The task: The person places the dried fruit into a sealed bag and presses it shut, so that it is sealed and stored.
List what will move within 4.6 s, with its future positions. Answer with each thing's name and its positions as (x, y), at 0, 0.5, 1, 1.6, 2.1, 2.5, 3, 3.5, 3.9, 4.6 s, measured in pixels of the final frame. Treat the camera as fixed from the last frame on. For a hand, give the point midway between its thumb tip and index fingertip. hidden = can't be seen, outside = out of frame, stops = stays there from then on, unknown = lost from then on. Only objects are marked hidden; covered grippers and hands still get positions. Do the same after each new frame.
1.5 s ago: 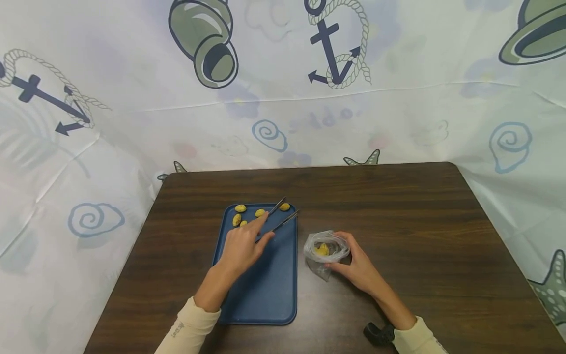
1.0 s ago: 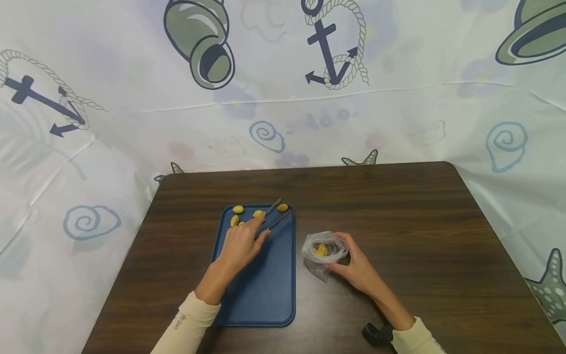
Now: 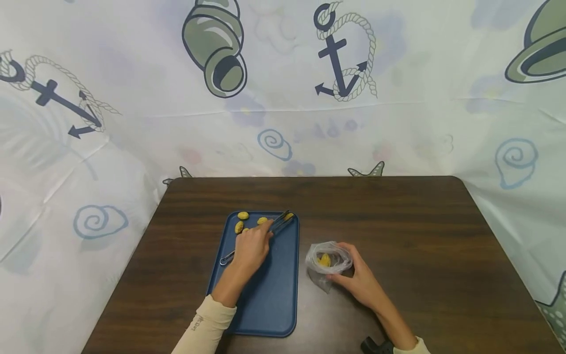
metal tongs: (256, 239) (250, 242) (249, 243) (252, 246) (254, 252) (258, 258) (265, 261) (272, 263) (279, 266) (280, 266)
yellow dried fruit: (288, 216) (284, 215) (283, 211) (288, 214) (294, 220) (299, 227) (308, 233) (316, 239) (323, 243) hidden
left hand: (266, 226) (261, 229) (259, 227) (262, 231) (266, 237) (269, 245) (277, 250) (284, 255) (291, 258) (292, 258)

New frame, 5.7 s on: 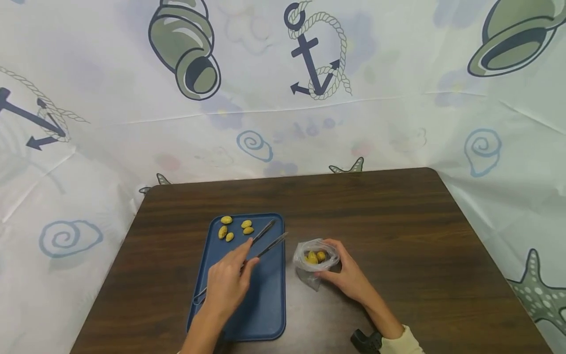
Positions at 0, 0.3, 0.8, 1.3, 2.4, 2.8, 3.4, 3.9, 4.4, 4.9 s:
metal tongs: (239, 264) (234, 262) (231, 260) (226, 256) (221, 256) (221, 256) (219, 260) (223, 258) (230, 263) (236, 264)
yellow dried fruit: (248, 230) (248, 230) (248, 230) (248, 230) (248, 230) (248, 230) (249, 228) (254, 222) (263, 224) (273, 226)
left hand: (249, 249) (244, 247) (241, 245) (236, 241) (230, 239) (229, 241) (227, 242) (231, 242) (238, 245) (245, 247)

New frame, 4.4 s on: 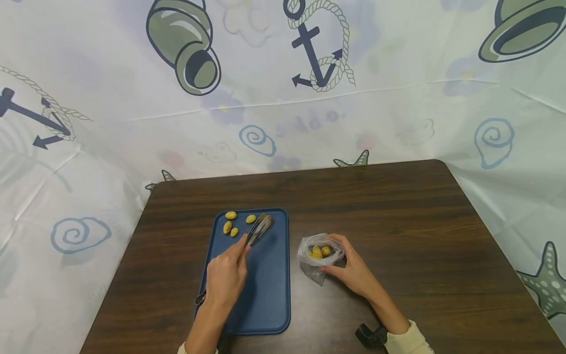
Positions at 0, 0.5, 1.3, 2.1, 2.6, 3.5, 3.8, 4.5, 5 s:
metal tongs: (233, 259) (240, 260) (252, 263) (266, 264) (274, 268) (263, 264) (256, 262) (241, 253) (237, 252)
yellow dried fruit: (266, 219) (276, 222) (290, 228) (307, 235) (317, 241) (318, 251) stops
left hand: (242, 241) (249, 243) (262, 247) (278, 253) (285, 258) (272, 251) (267, 249) (252, 238) (245, 236)

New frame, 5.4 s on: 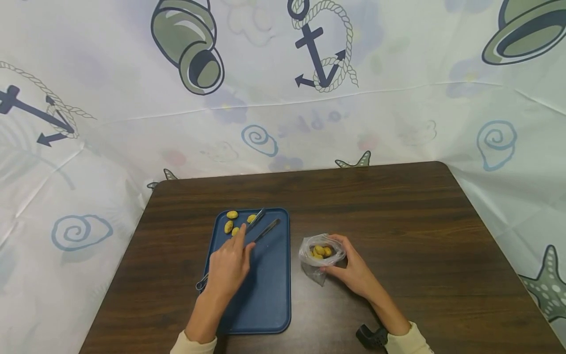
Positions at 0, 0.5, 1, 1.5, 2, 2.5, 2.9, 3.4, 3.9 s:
metal tongs: (235, 251) (230, 247) (225, 245) (224, 244) (225, 243) (224, 245) (225, 249) (228, 251) (233, 254)
yellow dried fruit: (251, 218) (251, 218) (251, 218) (251, 218) (252, 218) (249, 216) (250, 218) (257, 217) (265, 218)
left hand: (244, 234) (238, 231) (233, 229) (231, 228) (231, 228) (229, 232) (230, 234) (235, 237) (240, 238)

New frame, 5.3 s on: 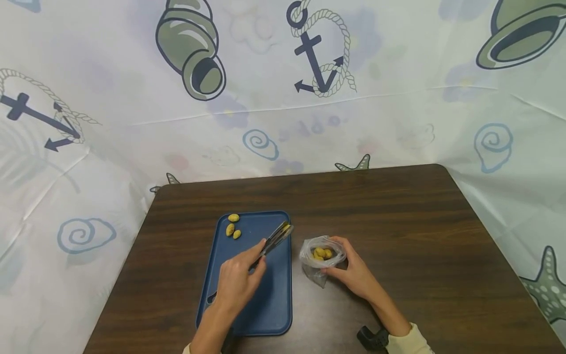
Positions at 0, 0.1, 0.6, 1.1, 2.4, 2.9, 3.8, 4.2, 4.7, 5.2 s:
metal tongs: (250, 263) (251, 263) (256, 265) (265, 269) (276, 272) (264, 267) (244, 260) (235, 261) (226, 260) (220, 260)
yellow dried fruit: (287, 228) (289, 229) (295, 232) (305, 238) hidden hidden hidden hidden hidden hidden
left hand: (258, 249) (259, 250) (264, 253) (274, 258) (284, 261) (271, 255) (250, 245) (241, 245) (232, 244) (225, 242)

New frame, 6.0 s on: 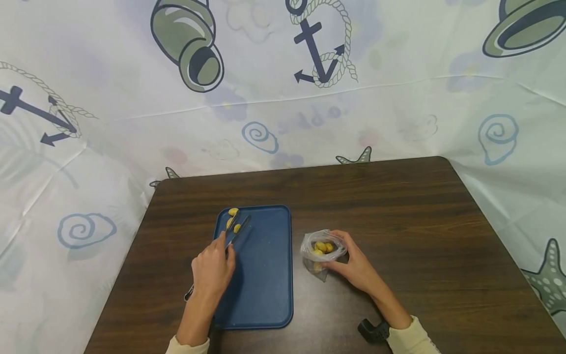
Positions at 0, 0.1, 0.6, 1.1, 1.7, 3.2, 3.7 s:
metal tongs: (217, 256) (217, 256) (215, 259) (214, 260) (212, 259) (235, 258) (244, 260)
yellow dried fruit: (237, 228) (237, 228) (237, 228) (237, 227) (236, 222) (269, 217) (282, 222)
left hand: (220, 238) (220, 238) (218, 239) (217, 243) (216, 240) (243, 241) (253, 246)

